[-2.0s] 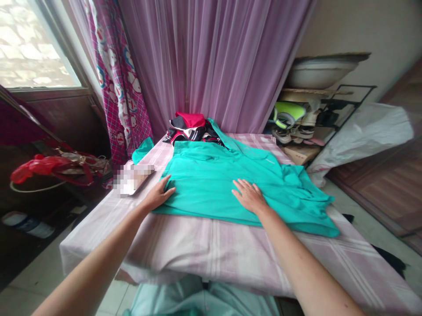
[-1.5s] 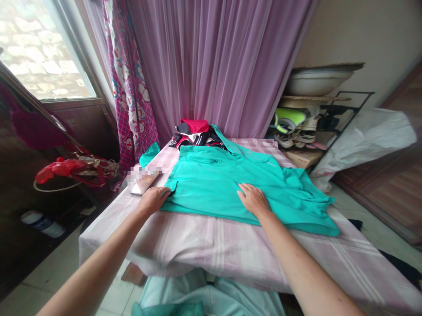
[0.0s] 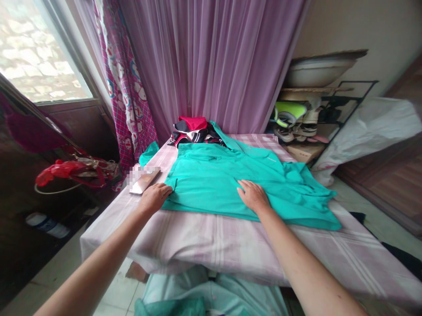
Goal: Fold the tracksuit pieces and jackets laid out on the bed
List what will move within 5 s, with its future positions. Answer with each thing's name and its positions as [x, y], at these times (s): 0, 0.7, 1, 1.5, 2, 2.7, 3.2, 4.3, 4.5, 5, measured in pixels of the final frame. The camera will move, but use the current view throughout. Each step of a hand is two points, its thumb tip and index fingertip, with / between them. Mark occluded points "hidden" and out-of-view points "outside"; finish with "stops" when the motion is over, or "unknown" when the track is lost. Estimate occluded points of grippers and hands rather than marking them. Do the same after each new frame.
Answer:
left hand: [171, 189]/[172, 192] [170, 195]/[173, 196] [173, 181]/[175, 176] [174, 180]/[175, 173] [181, 183]/[176, 173] [188, 191]/[184, 180] stops
right hand: [239, 188]/[237, 181] [240, 188]/[238, 181] [239, 188]/[238, 181] [239, 188]/[237, 181] [239, 188]/[237, 181] [233, 196]/[230, 186] [276, 194]/[272, 188] [279, 193]/[276, 192] stops

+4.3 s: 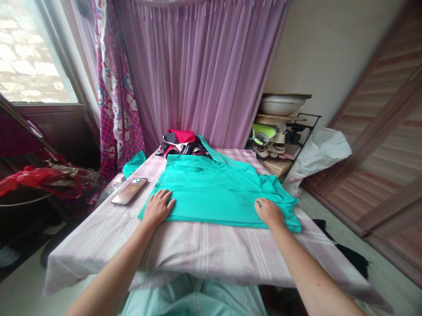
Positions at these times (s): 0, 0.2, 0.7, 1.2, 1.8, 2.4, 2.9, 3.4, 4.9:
turquoise jacket: [220, 190] [221, 190] [220, 191] [220, 191] [219, 192] [219, 191] [216, 197] [213, 203] [214, 197]
left hand: [174, 200]/[172, 192] [174, 200]/[172, 193] [175, 200]/[173, 193] [174, 200]/[173, 193] [174, 200]/[173, 193] [174, 200]/[172, 193] [180, 182]/[174, 186] [182, 163]/[180, 158] [182, 166]/[178, 163]
right hand: [257, 202]/[255, 201] [258, 203]/[255, 201] [258, 203]/[256, 203] [258, 203]/[256, 202] [257, 203]/[255, 202] [258, 202]/[255, 202] [265, 177]/[262, 178] [255, 175]/[257, 175] [241, 171]/[242, 168]

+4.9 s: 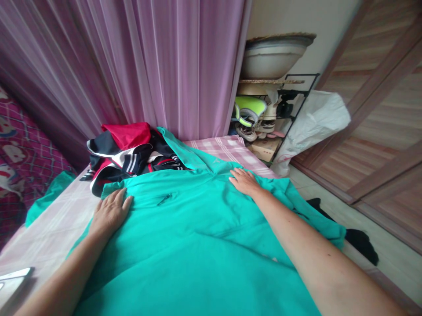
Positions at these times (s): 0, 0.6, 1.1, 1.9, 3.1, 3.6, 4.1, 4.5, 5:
turquoise jacket: [198, 239] [197, 237] [197, 238] [198, 234] [199, 249] [205, 262] [205, 261] [210, 284] [222, 284]
left hand: [130, 197]/[125, 189] [130, 197]/[125, 189] [130, 197]/[126, 189] [131, 198]/[127, 189] [82, 228]/[93, 218] unknown
right hand: [231, 177]/[231, 171] [248, 176]/[250, 173] [252, 172]/[252, 172] [230, 160]/[231, 160] [241, 165]/[241, 169] [255, 197]/[257, 192] [231, 173]/[232, 172] [248, 240]/[242, 245] [277, 296]/[266, 301]

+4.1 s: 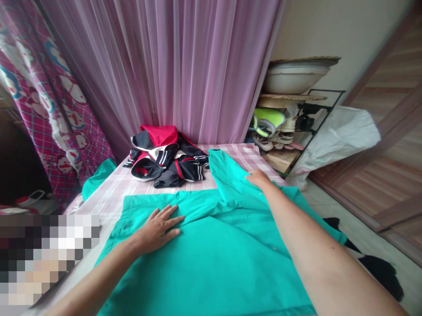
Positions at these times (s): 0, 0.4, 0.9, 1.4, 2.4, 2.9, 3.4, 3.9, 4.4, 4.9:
turquoise jacket: [214, 241] [220, 250] [229, 254] [236, 253] [223, 249] [218, 250] [216, 245] [216, 244] [217, 246] [221, 245]
left hand: [180, 231]/[184, 219] [183, 211]/[189, 191] [248, 234]/[250, 234] [231, 265]/[228, 255] unknown
right hand: [244, 175]/[245, 175] [253, 225]/[247, 228] [272, 270]/[262, 272] [279, 249]/[264, 249] [234, 224]/[221, 225] [257, 191]/[251, 185] [266, 185]/[264, 183] [233, 199]/[234, 189] [260, 192]/[266, 187] [262, 212]/[256, 207]

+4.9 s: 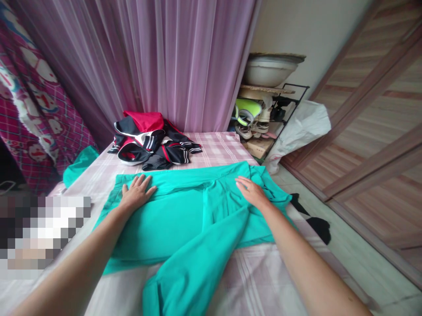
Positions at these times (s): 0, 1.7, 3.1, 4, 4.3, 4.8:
left hand: [154, 187]/[151, 177] [117, 188]/[126, 188] [158, 192]/[153, 179] stops
right hand: [236, 185]/[232, 183] [245, 175]/[245, 178] [189, 184]/[189, 176] [200, 187]/[201, 178] [200, 189]/[203, 179] [205, 181]/[209, 171]

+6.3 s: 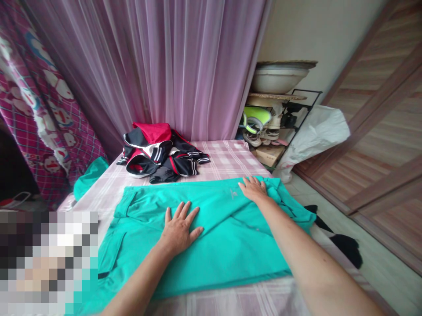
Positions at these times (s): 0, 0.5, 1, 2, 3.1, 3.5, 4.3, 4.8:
turquoise jacket: [211, 230] [212, 230] [215, 229] [219, 229] [227, 227] stops
left hand: [202, 228]/[199, 208] [204, 228]/[199, 208] [159, 209]/[152, 195] [147, 214]/[140, 202] [146, 214]/[141, 203] [146, 213]/[141, 203] [109, 225]/[112, 219] [127, 211]/[116, 226]
right hand: [240, 182]/[243, 177] [219, 191]/[220, 180] [211, 205]/[212, 195] [188, 223]/[191, 208] [190, 226]/[190, 213] stops

